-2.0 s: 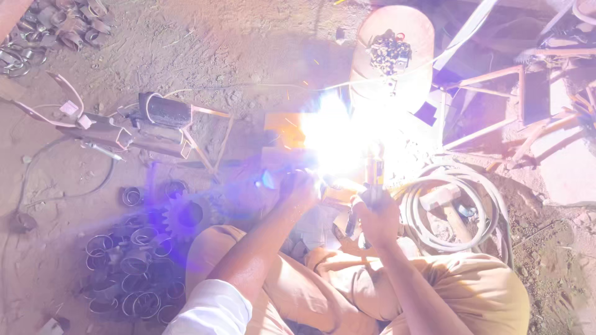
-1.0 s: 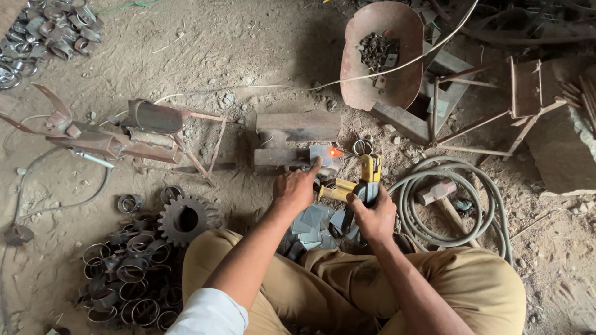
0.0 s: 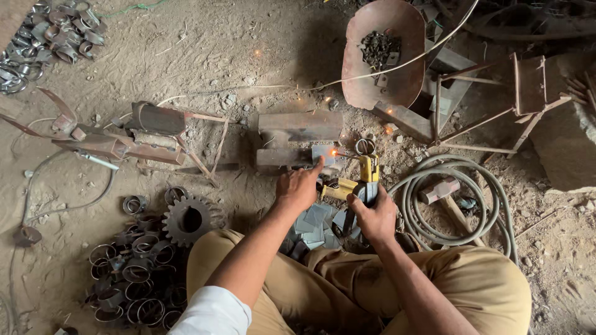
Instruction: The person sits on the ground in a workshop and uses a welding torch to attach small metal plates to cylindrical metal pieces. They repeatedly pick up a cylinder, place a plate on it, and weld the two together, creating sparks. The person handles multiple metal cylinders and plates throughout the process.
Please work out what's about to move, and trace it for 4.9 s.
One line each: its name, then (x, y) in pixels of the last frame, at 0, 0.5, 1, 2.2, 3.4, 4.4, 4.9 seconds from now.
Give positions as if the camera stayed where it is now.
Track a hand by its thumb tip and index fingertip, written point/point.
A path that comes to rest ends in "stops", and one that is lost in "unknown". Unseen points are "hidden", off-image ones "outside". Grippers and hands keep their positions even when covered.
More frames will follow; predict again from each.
yellow and black welding electrode holder: (368, 184) (372, 184) (370, 183) (362, 183) (341, 204) (355, 173) (354, 172)
left hand: (310, 184)/(319, 163) (308, 190)/(319, 157) (305, 196)/(314, 165) (335, 203)/(344, 203) (341, 216)/(349, 226) (351, 212)/(346, 214) (346, 211)/(348, 215)
right hand: (352, 197)/(361, 193) (354, 195)/(363, 192) (352, 195)/(362, 192) (342, 197)/(357, 192) (332, 220)/(347, 200) (336, 191)/(350, 182) (337, 193)/(352, 186)

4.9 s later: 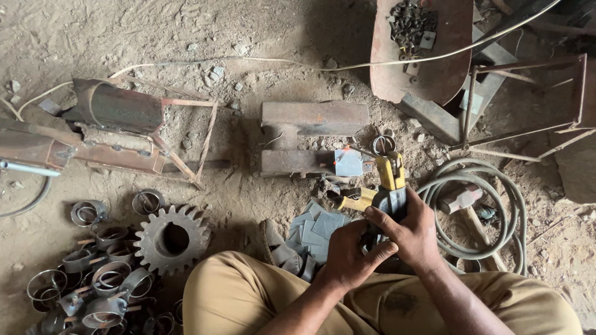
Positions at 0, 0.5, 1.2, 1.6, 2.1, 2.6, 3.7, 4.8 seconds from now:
yellow and black welding electrode holder: (394, 188) (392, 190) (410, 211) (399, 228) (396, 229) (393, 229) (402, 228) (429, 201)
left hand: (395, 247)/(383, 239) (397, 245)/(380, 234) (404, 269)/(385, 255) (399, 283)/(372, 269) (398, 274)/(378, 269) (396, 272)/(374, 269) (400, 277)/(377, 268) (383, 257)/(373, 251)
right hand: (370, 212)/(385, 200) (370, 212)/(382, 202) (385, 231)/(396, 220) (376, 249)/(395, 232) (373, 250)/(393, 237) (371, 249)/(390, 236) (378, 247)/(393, 232) (401, 221)/(410, 213)

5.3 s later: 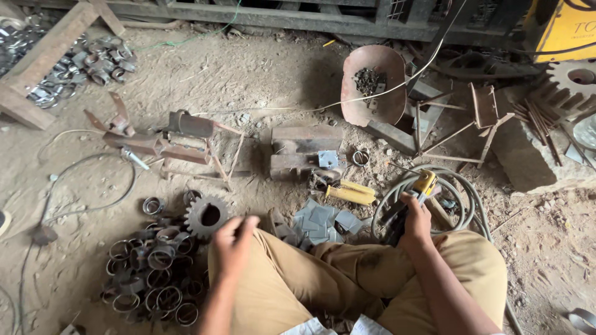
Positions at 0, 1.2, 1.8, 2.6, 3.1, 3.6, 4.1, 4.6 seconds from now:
yellow and black welding electrode holder: (416, 194) (398, 202) (407, 198) (416, 213) (410, 212) (408, 212) (408, 205) (425, 201)
dark-handled pliers: hidden outside outside hidden hidden hidden (240, 234) (320, 212)
left hand: (253, 220)/(255, 223) outside outside unknown
right hand: (405, 195)/(403, 197) (393, 188)/(392, 190) (390, 197)/(393, 195) (402, 207)/(400, 209) (395, 210)/(391, 212) (392, 208)/(391, 212) (392, 201)/(392, 205) (412, 196)/(408, 200)

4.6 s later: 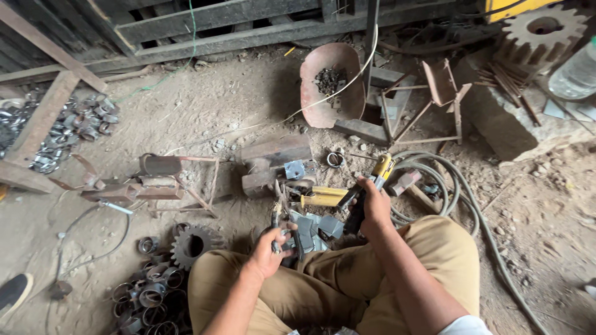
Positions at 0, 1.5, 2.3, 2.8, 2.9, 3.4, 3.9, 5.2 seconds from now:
square metal plate on a metal cylinder: (294, 169) (294, 169) (138, 293) outside outside outside stops
dark-handled pliers: (280, 214) (279, 205) outside outside outside outside outside hidden
left hand: (281, 235)/(293, 228) (283, 223)/(292, 216) outside outside outside outside outside (173, 297)/(159, 284)

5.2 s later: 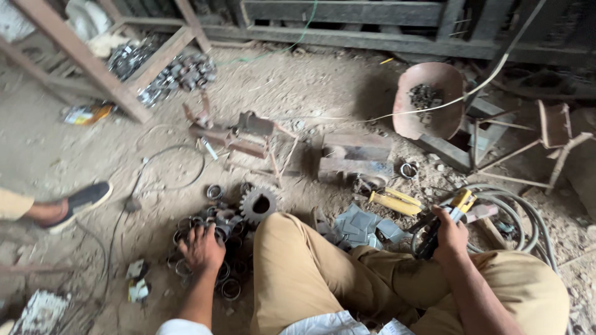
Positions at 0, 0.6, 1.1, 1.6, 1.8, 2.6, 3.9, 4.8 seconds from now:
short metal cylinder with a pin: hidden hidden (220, 232) (350, 227) (349, 225) (341, 209) (322, 211) (356, 223)
left hand: (219, 241)/(211, 224) (222, 244)/(210, 220) (231, 247)/(217, 230) (326, 250)/(353, 201) (321, 239)/(360, 215) (356, 235)/(335, 186) (294, 207)/(335, 213) (352, 221)/(355, 206)
right hand: (436, 209)/(438, 214) (433, 208)/(434, 214) stops

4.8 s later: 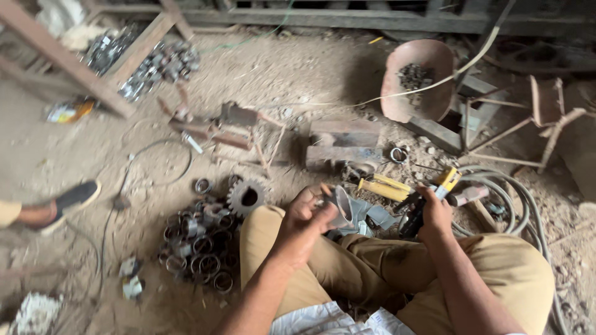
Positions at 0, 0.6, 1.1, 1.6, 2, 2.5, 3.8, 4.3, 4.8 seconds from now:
yellow and black welding electrode holder: (440, 191) (444, 185) (443, 174) (440, 183) (433, 194) (438, 204) (432, 188) stops
short metal cylinder with a pin: (339, 207) (357, 160) stops
left hand: (334, 205)/(339, 190) (364, 170)/(358, 146) (365, 168)/(358, 143) (340, 173)/(334, 156) (248, 204)/(243, 197) (224, 233)/(220, 228) (340, 220)/(350, 213) (348, 219)/(347, 219) (346, 221)/(351, 218)
right hand: (422, 187)/(422, 190) (428, 180)/(428, 184) (427, 174)/(425, 180) (424, 179)/(422, 185) (415, 194)/(415, 196) (421, 201)/(423, 206) (417, 184)/(417, 189) (417, 186)/(417, 191) (414, 187)/(416, 193)

